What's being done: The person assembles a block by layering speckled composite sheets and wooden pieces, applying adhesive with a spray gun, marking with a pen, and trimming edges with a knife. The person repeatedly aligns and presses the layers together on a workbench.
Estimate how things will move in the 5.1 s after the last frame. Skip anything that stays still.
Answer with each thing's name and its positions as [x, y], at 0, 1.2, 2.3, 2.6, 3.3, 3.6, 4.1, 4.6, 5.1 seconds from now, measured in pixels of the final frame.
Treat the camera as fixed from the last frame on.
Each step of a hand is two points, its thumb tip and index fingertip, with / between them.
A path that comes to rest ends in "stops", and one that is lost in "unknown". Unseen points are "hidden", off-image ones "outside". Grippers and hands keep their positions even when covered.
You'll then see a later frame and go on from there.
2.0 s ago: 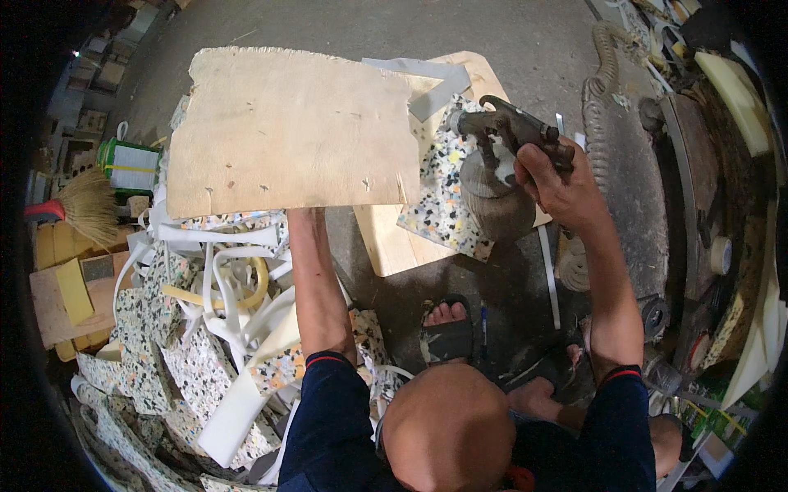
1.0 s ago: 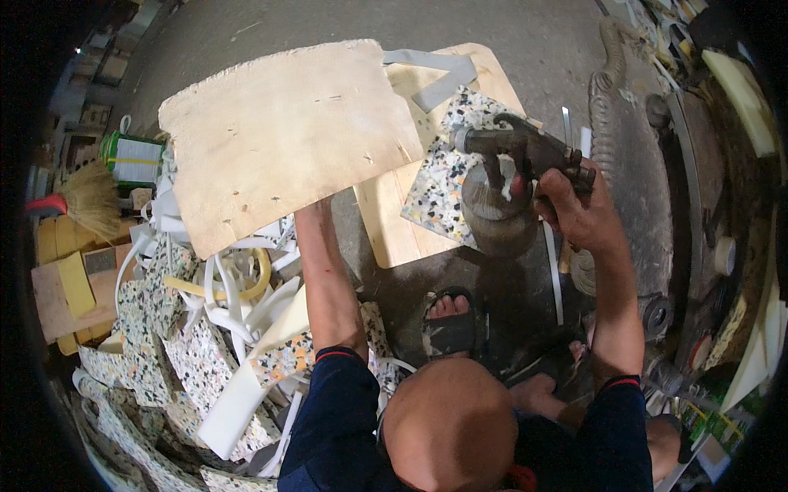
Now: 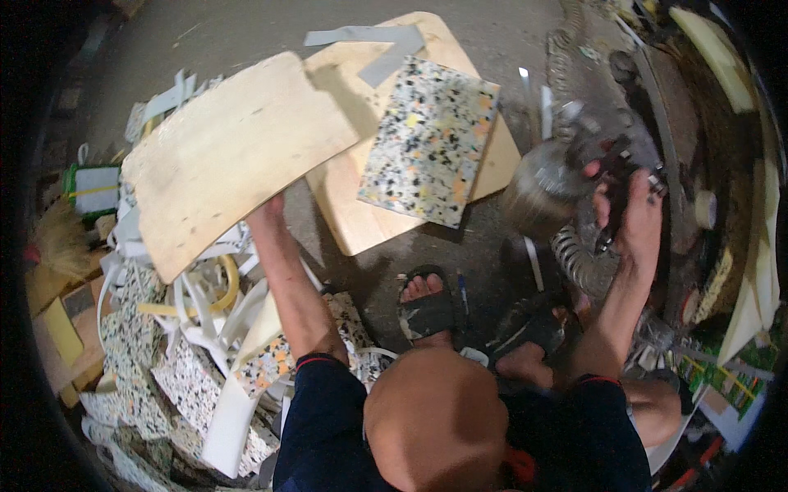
plywood panel with three wooden battens: [236, 157] [261, 209] [249, 190] [319, 133] [390, 131] [393, 129] [389, 125] [350, 104] [324, 106]
metal spray gun: [569, 178] [627, 172] stops
left hand: [231, 133]/[243, 120] [269, 218]/[276, 209] [280, 195]/[284, 184] [300, 141]/[295, 130] [360, 142]/[355, 114] [363, 139]/[356, 112] [363, 137]/[347, 114] [348, 126]/[346, 125] [323, 121]/[308, 116]
right hand: [628, 167]/[606, 166] [577, 137]/[585, 130] [507, 146]/[509, 146] [507, 170]/[501, 169] [444, 176]/[441, 168] [446, 177]/[445, 170] [462, 175]/[461, 172] [379, 192]/[376, 186] [419, 184]/[415, 190]

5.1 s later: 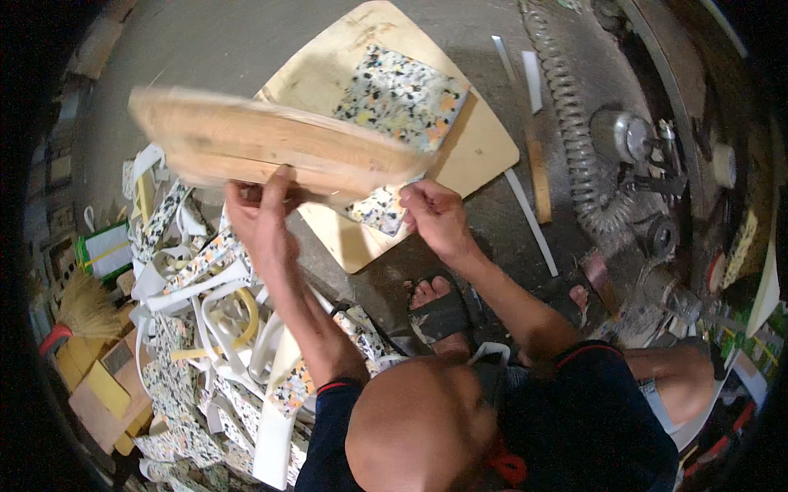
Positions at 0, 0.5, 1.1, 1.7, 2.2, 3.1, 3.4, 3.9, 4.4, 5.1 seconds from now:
plywood panel with three wooden battens: [277, 145] [377, 139] [390, 133] [390, 132] [389, 136] [387, 135] [390, 132] [387, 151] [390, 157] [397, 133]
left hand: [278, 163]/[266, 159] [354, 143]/[336, 122] [365, 149]/[350, 131] [360, 151]/[349, 131] [361, 152]/[353, 131] [363, 154]/[351, 134] [366, 147]/[352, 128] [374, 135]/[361, 123] [370, 134]/[363, 136] [275, 118]/[279, 112]
right hand: [402, 193]/[401, 198] [444, 145]/[451, 131] [431, 154]/[449, 128] [428, 155]/[448, 127] [429, 156]/[449, 124] [430, 157]/[449, 128] [431, 150]/[450, 121] [436, 140]/[456, 115] [440, 131]/[459, 109] [452, 126]/[470, 107]

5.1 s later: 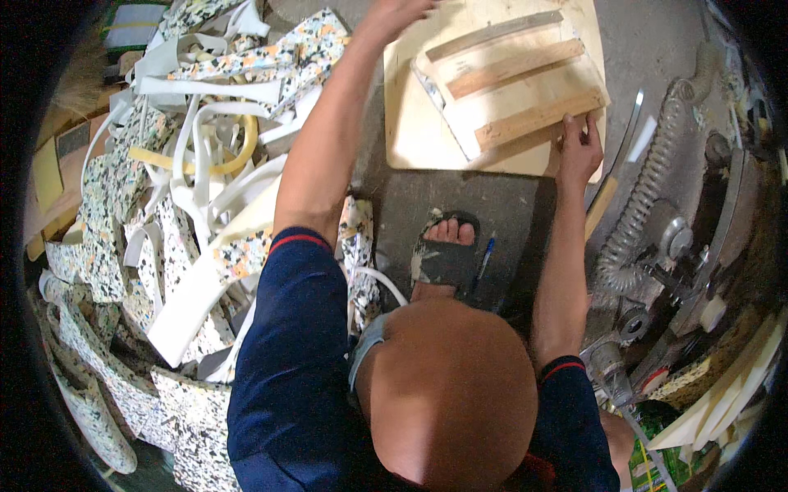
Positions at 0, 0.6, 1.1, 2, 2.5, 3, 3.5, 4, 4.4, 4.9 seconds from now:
plywood panel with three wooden battens: [515, 84] [517, 79] [526, 97] [518, 109] [509, 106] [493, 99] [492, 112] [504, 87] [503, 81] [506, 79]
speckled foam sheet: [431, 92] [436, 105] [497, 55] [460, 88] [454, 87] [484, 27] [493, 50] outside [470, 140] [473, 137]
left hand: outside [452, 67]/[437, 60] [462, 107]/[457, 90] [466, 10]/[487, 27] [453, 11]/[474, 27] [441, 73]/[428, 34] [416, 99]/[414, 48] [422, 19]/[444, 12] [462, 16]/[467, 34] [427, 54]/[448, 67]
right hand: [567, 116]/[585, 115] [527, 81]/[544, 85] [526, 86]/[561, 85] [515, 133]/[546, 84] [502, 134]/[530, 85] [476, 149]/[523, 104] [572, 96]/[567, 54] [588, 35]/[578, 28] [568, 85]/[573, 89] [567, 87]/[546, 87]

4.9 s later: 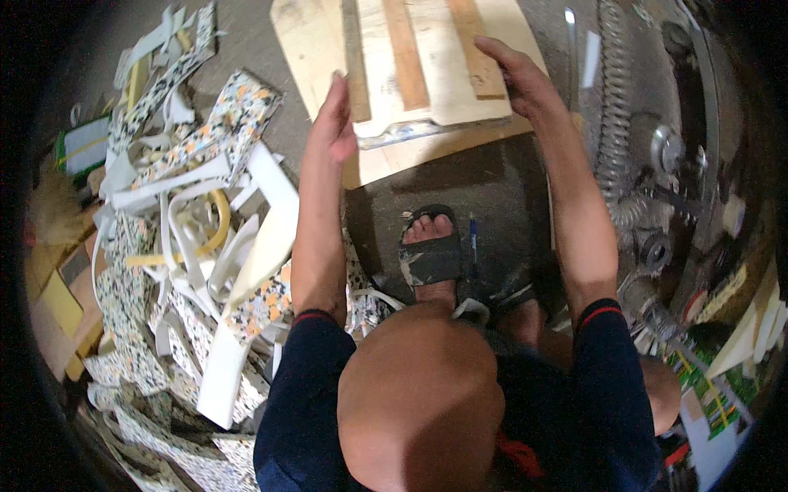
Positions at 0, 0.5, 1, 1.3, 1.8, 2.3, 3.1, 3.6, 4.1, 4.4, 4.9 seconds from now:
plywood panel with three wooden battens: [419, 61] [419, 63] [375, 60] [373, 63] [365, 74] [361, 77] [373, 81] [391, 87] [392, 33] [408, 32] [397, 41]
speckled foam sheet: [412, 130] [413, 127] [304, 89] [305, 92] [307, 101] [302, 105] [308, 43] [360, 31] [305, 6] outside [368, 33]
left hand: [333, 74]/[363, 74] [342, 83]/[365, 81] [252, 74]/[278, 40] [233, 48]/[279, 26] [251, 52]/[280, 33] [247, 52]/[277, 38] [221, 88]/[292, 38] [234, 105]/[299, 67] [247, 83]/[255, 89] [354, 84]/[373, 90] [412, 78]/[340, 10]
right hand: [478, 41]/[464, 50] [473, 56]/[458, 60] [413, 138]/[389, 158] [399, 40]/[398, 13] [322, 20]/outside [320, 27]/[312, 4] [342, 82]/[337, 31] [341, 100]/[333, 61] [368, 5]/outside [408, 24]/outside [392, 39]/[389, 26]

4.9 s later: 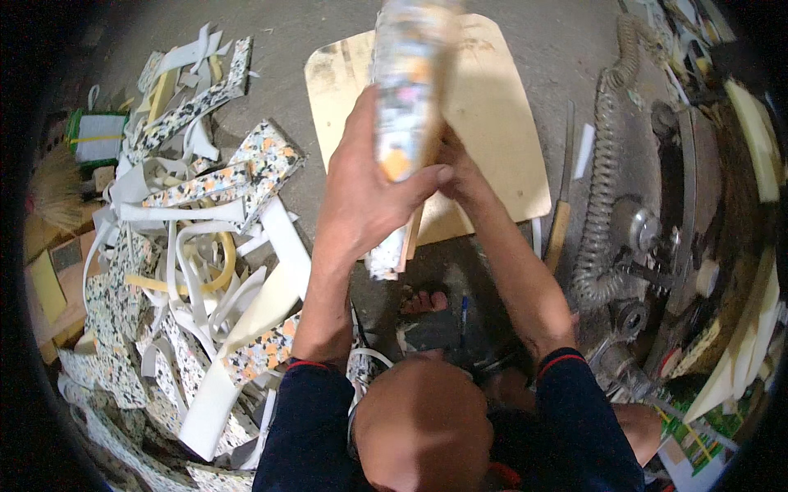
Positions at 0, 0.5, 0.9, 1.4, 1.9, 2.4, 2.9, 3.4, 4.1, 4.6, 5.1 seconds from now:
plywood panel with three wooden battens: [425, 135] [465, 170] [446, 193] [435, 203] hidden hidden hidden hidden hidden [352, 98] [456, 136]
speckled foam sheet: [400, 123] [393, 140] [395, 151] [388, 149] [389, 151] [402, 147] [397, 138] [399, 136] [411, 142] [424, 119] [523, 116]
left hand: [438, 180]/[384, 100] [431, 177]/[404, 136] [395, 184]/[364, 150] [381, 179]/[347, 150] [411, 179]/[379, 145] [358, 165]/[322, 139] [469, 132]/[477, 114] [465, 138]/[472, 115] [415, 104]/[392, 84] [382, 159]/[344, 115] [422, 171]/[362, 85]
right hand: [418, 129]/[414, 112] [446, 65]/[460, 27] [363, 115]/[374, 70] [412, 118]/[433, 76] [396, 136]/[401, 94] [367, 134]/[384, 90] [488, 112]/[487, 106] [471, 110]/[474, 106] [491, 155]/[488, 161] [464, 137]/[477, 134] [575, 119]/[505, 104]

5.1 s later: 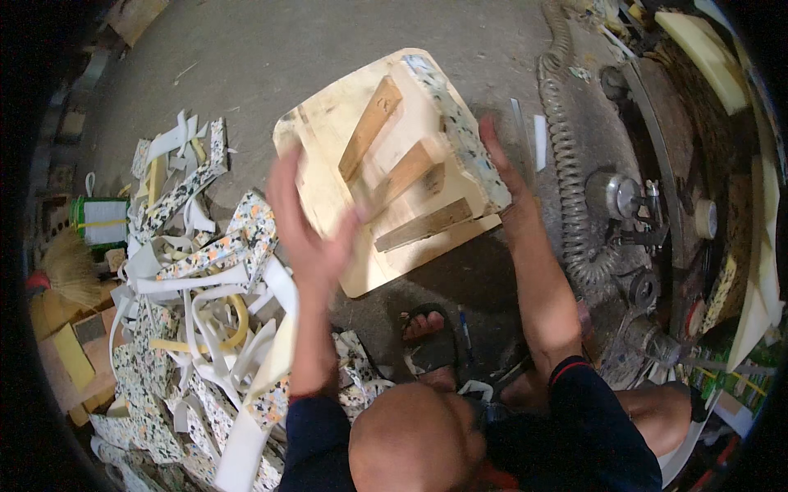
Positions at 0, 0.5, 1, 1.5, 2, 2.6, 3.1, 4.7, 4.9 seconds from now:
plywood panel with three wooden battens: [400, 166] [349, 189] [325, 141] [326, 140] [319, 139] [315, 139] [325, 149] [381, 159] [383, 150]
speckled foam sheet: [458, 129] [359, 135] [277, 87] [290, 77] [285, 76] [278, 71] [290, 83] [365, 122] [366, 115]
long knife with wooden handle: [523, 148] [530, 171] [536, 165] [702, 343] [686, 335] [669, 380] hidden [402, 215] [396, 207]
left hand: [368, 204]/[302, 147] [296, 147]/[297, 107] [262, 151]/[256, 149] [255, 137]/[214, 112] [261, 127]/[239, 108] [255, 135]/[235, 113] [247, 146]/[227, 124] [343, 181]/[316, 154] [343, 176]/[317, 150]
right hand: [495, 114]/[440, 123] [509, 201]/[526, 188] [547, 215]/[554, 182] [684, 389]/[709, 360] [672, 367]/[685, 342] [667, 400]/[672, 384] [665, 380]/[667, 365] [483, 317]/[462, 267] [481, 310]/[459, 260]

